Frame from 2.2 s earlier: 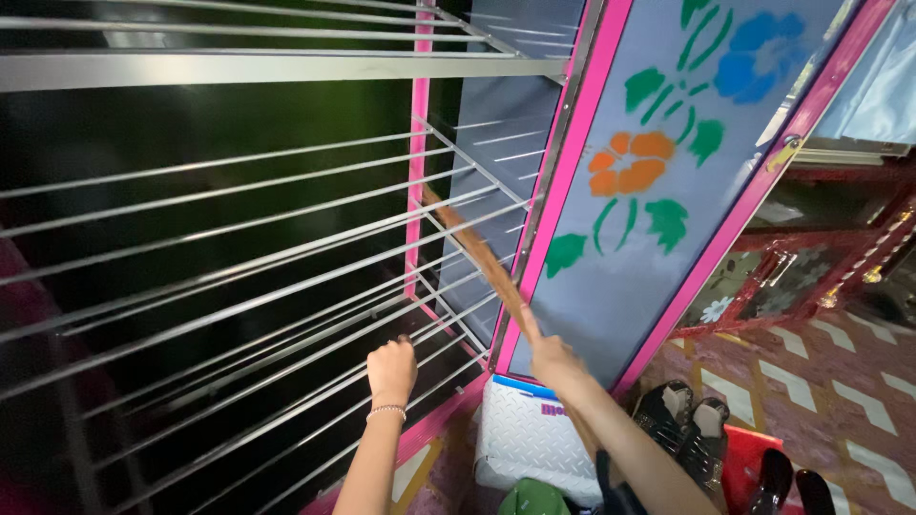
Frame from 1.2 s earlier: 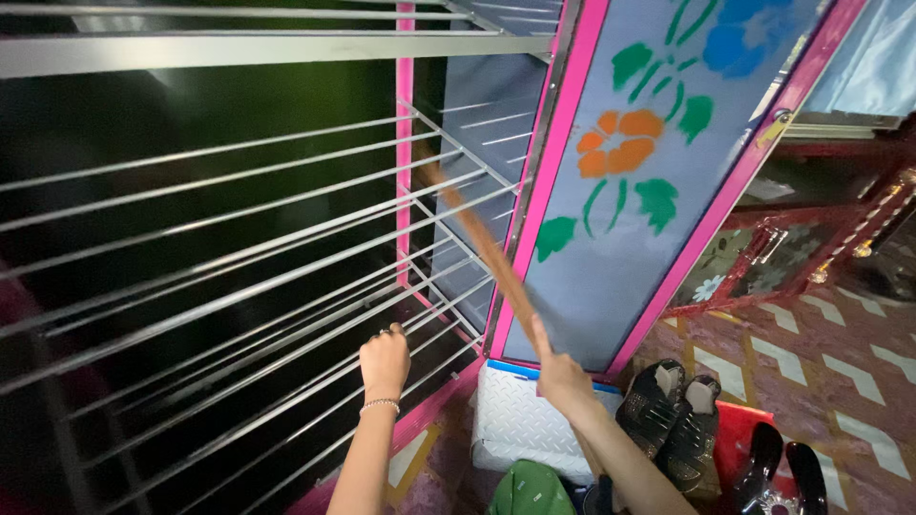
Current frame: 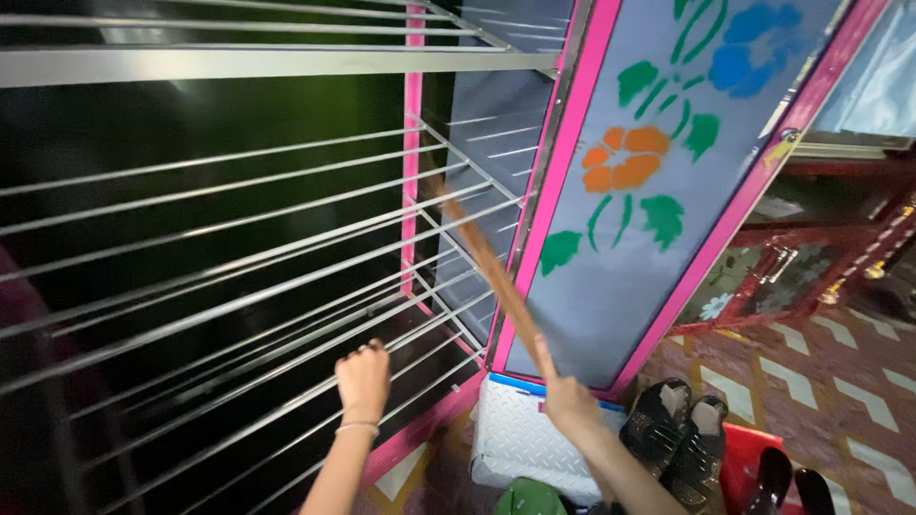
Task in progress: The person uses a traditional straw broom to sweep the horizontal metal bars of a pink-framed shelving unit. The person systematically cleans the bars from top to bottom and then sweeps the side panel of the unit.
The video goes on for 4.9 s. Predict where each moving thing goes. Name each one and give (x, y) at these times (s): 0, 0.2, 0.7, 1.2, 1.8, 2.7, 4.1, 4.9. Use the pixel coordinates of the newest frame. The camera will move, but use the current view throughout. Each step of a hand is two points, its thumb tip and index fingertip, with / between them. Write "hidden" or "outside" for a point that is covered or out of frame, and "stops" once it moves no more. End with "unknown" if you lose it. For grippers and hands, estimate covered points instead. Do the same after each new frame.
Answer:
brown straw stick broom: (521, 315) (481, 337) (412, 349) (387, 367) (430, 323) (405, 332) (366, 372) (439, 351)
left hand: (374, 360)/(372, 352) (302, 393)/(301, 393) (266, 400)/(268, 409) (267, 399)/(267, 407) (267, 400)/(265, 412) (267, 402)/(265, 414) (275, 400)/(270, 408) (279, 398)/(275, 407)
right hand: (556, 393)/(545, 336) (509, 395)/(498, 340) (452, 411)/(430, 351) (423, 423)/(397, 356) (449, 368)/(440, 312) (418, 370)/(410, 312) (402, 423)/(376, 359) (478, 413)/(453, 355)

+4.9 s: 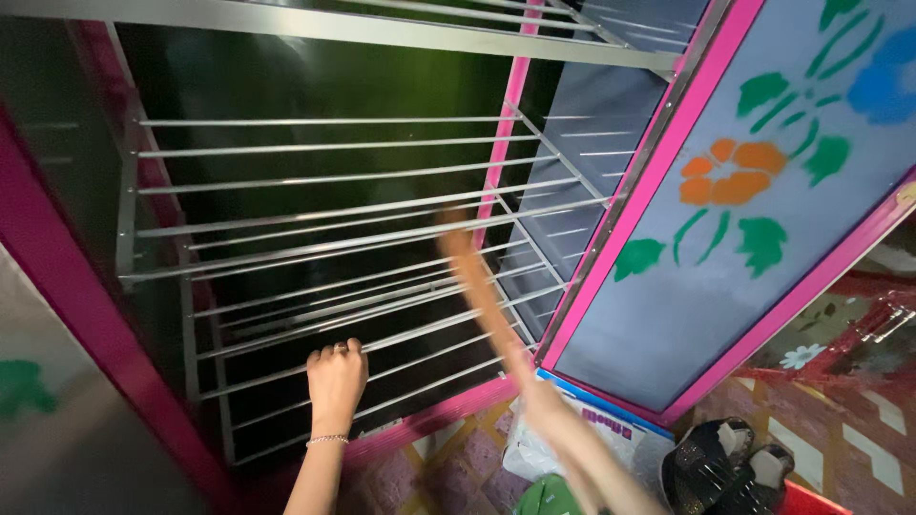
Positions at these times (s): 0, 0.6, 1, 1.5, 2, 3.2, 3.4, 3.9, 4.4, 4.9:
brown straw stick broom: (504, 336) (538, 330) (471, 338) (286, 409) (275, 434) (266, 459) (355, 387) (445, 339) (393, 346) (457, 323)
left hand: (355, 350)/(351, 356) (355, 350)/(350, 359) (359, 352)/(350, 344) (172, 425)/(160, 421) (126, 432)/(126, 438) (125, 436)/(123, 415) (134, 430)/(125, 411) (145, 429)/(137, 414) (302, 370)/(289, 347) (309, 371)/(301, 365)
right hand: (532, 404)/(517, 343) (569, 389)/(552, 334) (502, 415)/(489, 345) (331, 475)/(302, 386) (333, 502)/(298, 421) outside/(287, 447) (393, 457)/(378, 384) (464, 390)/(460, 324) (415, 394)/(399, 327) (464, 371)/(466, 310)

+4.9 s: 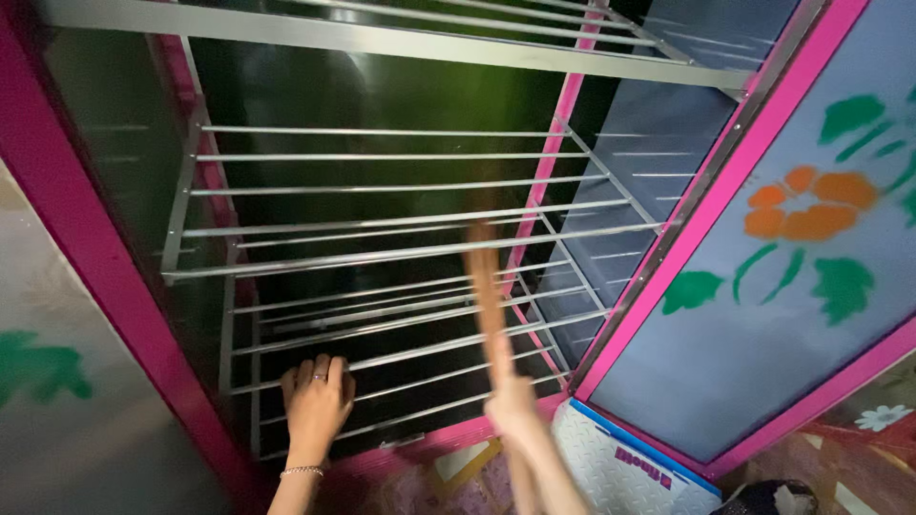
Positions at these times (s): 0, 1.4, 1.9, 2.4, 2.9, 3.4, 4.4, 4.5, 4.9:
brown straw stick broom: (497, 343) (435, 390) (526, 301) (424, 340) (531, 328) (417, 354) (516, 357) (571, 345) (659, 316)
right hand: (499, 394)/(508, 331) (483, 466)/(467, 404) (526, 358)/(542, 299) (440, 393)/(431, 330) (535, 377)/(544, 321) (438, 406)/(422, 340) (540, 419)/(529, 354) (594, 402)/(583, 348) (664, 393)/(681, 323)

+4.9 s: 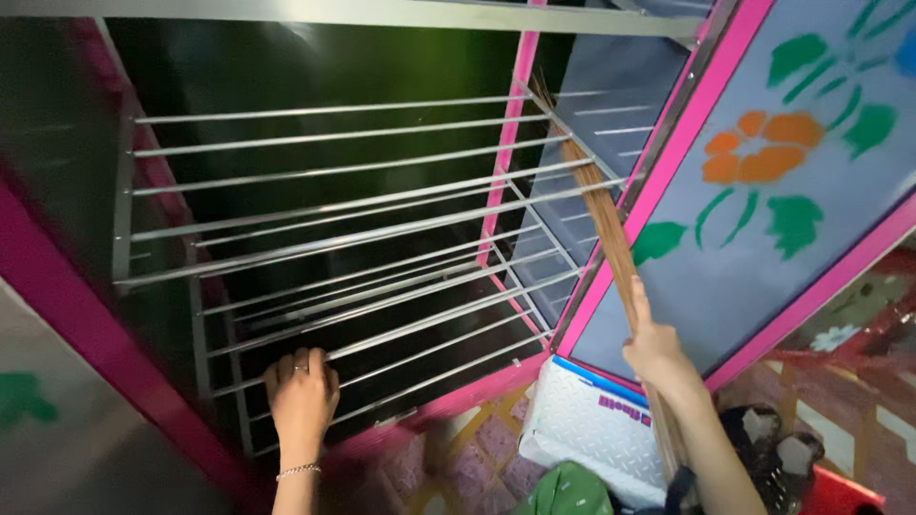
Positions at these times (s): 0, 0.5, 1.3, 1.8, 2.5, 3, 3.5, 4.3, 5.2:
brown straw stick broom: (624, 272) (633, 288) (389, 372) (516, 320) (309, 413) (298, 400) (309, 405) (286, 442) (364, 481)
left hand: (327, 367)/(318, 360) (327, 365)/(318, 358) (329, 366)/(320, 359) (324, 370)/(314, 349) (227, 427)/(231, 414) (296, 397)/(319, 401) (255, 391)/(297, 372) (272, 435)/(290, 420) (272, 486)/(343, 419)
right hand: (634, 343)/(645, 276) (638, 374)/(654, 306) (448, 448)/(414, 375) (536, 387)/(534, 326) (384, 498)/(347, 422) outside/(373, 450) (369, 487)/(336, 393) (343, 506)/(306, 417) outside/(413, 497)

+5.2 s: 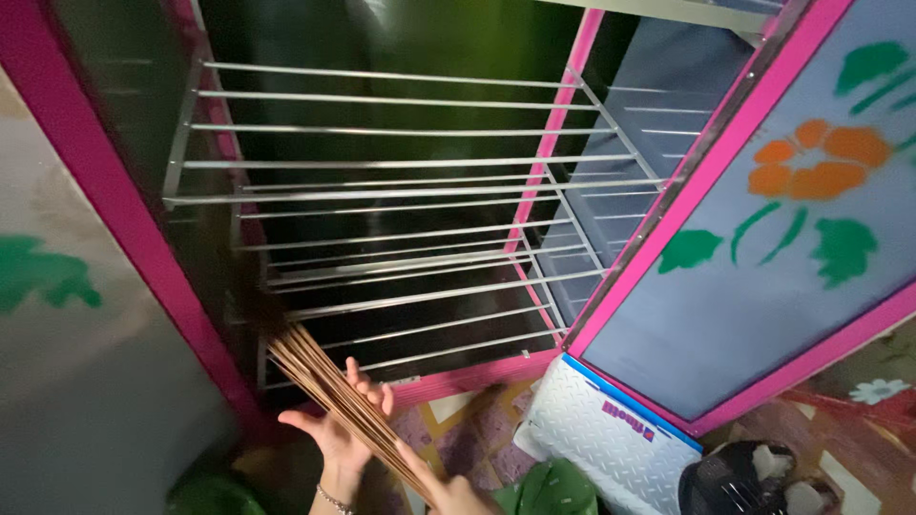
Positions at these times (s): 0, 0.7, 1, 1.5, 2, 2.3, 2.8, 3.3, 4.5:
brown straw stick broom: (365, 422) (429, 438) (478, 442) (483, 404) (555, 370) (450, 398) (574, 362) (475, 400) (566, 412)
left hand: (283, 407)/(354, 362) (405, 390)/(406, 426) (451, 404)/(456, 423) (444, 342)/(452, 360) (404, 367)/(396, 344) (387, 374)/(389, 348) (389, 373)/(389, 358) stops
right hand: (434, 506)/(409, 448) outside/(514, 461) (596, 506)/(550, 455) (551, 469)/(529, 421) (571, 425)/(574, 385) (479, 449)/(473, 407) (596, 423)/(598, 383) (517, 452)/(505, 411) (590, 455)/(595, 482)

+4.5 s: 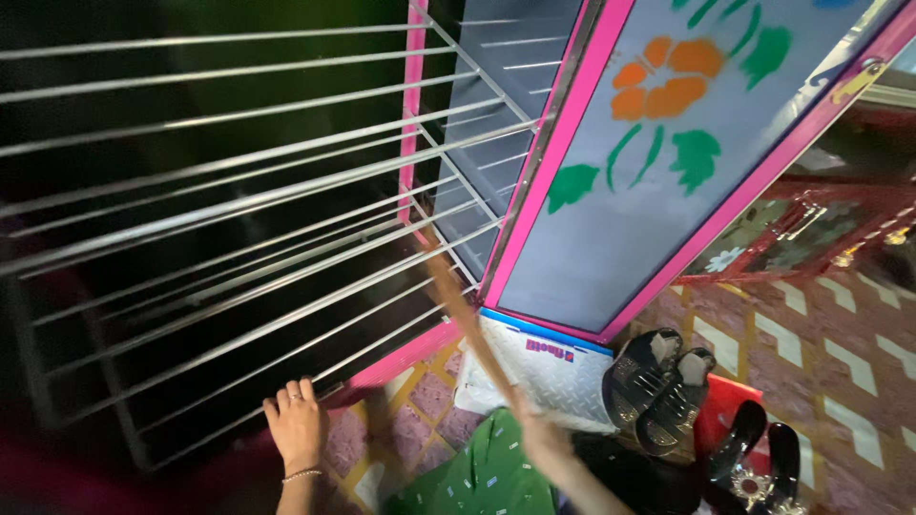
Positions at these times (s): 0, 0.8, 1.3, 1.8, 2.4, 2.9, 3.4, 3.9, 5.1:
brown straw stick broom: (491, 366) (514, 330) (497, 331) (487, 336) (500, 345) (492, 357) (485, 330) (494, 321) (372, 405)
left hand: (306, 398)/(302, 381) (335, 378)/(325, 376) (331, 370)/(328, 375) (329, 371)/(326, 376) (330, 373)/(325, 377) (332, 371)/(327, 372) (333, 371)/(327, 370) (334, 372)/(327, 372) (297, 393)/(292, 385)
right hand: (521, 398)/(531, 418) (542, 384)/(536, 339) (515, 392)/(519, 346) (499, 383)/(504, 340) (520, 404)/(525, 358) (516, 422)/(516, 373) (502, 394)/(509, 350) (510, 388)/(518, 341) (411, 447)/(392, 404)

